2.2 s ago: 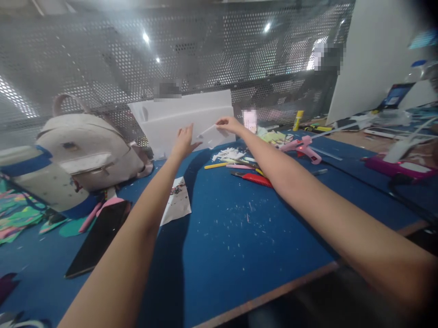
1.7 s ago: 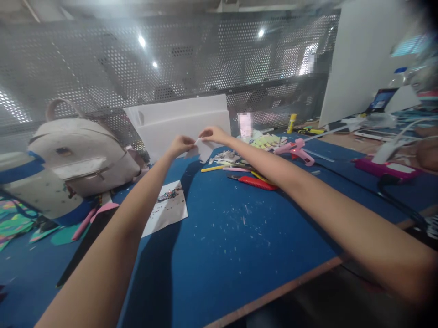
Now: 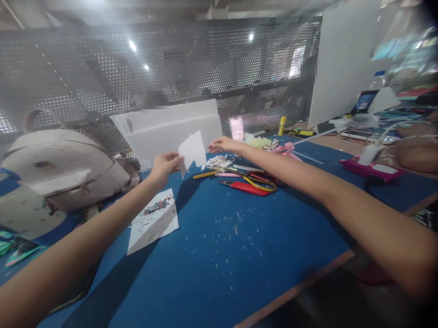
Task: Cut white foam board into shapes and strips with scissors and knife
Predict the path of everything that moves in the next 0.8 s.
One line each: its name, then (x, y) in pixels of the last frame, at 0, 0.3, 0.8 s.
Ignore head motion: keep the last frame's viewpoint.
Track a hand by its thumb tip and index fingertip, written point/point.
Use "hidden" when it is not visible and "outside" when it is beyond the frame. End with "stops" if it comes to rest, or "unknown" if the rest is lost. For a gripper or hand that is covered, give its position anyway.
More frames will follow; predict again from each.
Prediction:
irregular white foam board piece: (192, 150) (185, 169) (192, 214)
left hand: (181, 154)/(181, 154) (174, 175)/(173, 174) (178, 210)/(178, 205)
right hand: (208, 147)/(207, 148) (217, 154)/(212, 156) (244, 191)/(242, 184)

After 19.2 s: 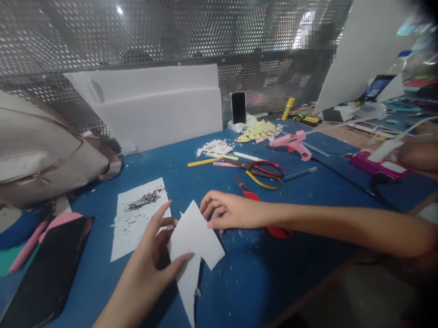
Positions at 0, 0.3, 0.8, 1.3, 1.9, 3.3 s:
irregular white foam board piece: (194, 246) (196, 227) (201, 236) stops
left hand: (188, 244)/(170, 204) (193, 221)/(191, 213) (188, 220)/(192, 224) (187, 223)/(192, 225) (189, 222)/(192, 224) (185, 222)/(184, 231)
right hand: (208, 227)/(203, 212) (192, 214)/(193, 212) (196, 225)/(195, 224) (197, 225)/(194, 224) (196, 226)/(193, 225) (197, 222)/(192, 222)

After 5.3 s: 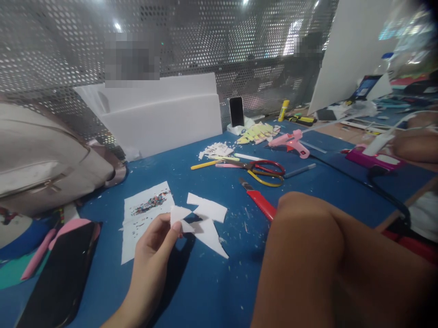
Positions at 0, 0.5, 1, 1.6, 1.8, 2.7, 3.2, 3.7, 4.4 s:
scissors with red and yellow handles: (253, 168) (253, 168) (253, 168) (255, 163) (264, 150) (234, 216) stops
small white foam triangle: (179, 216) (179, 216) (180, 216) (180, 225) (181, 223) (187, 226) stops
left hand: (181, 222)/(181, 224) (179, 223)/(180, 225) (182, 222)/(182, 225) (185, 224)/(182, 222) (185, 225)/(183, 223) (190, 227)/(189, 229) stops

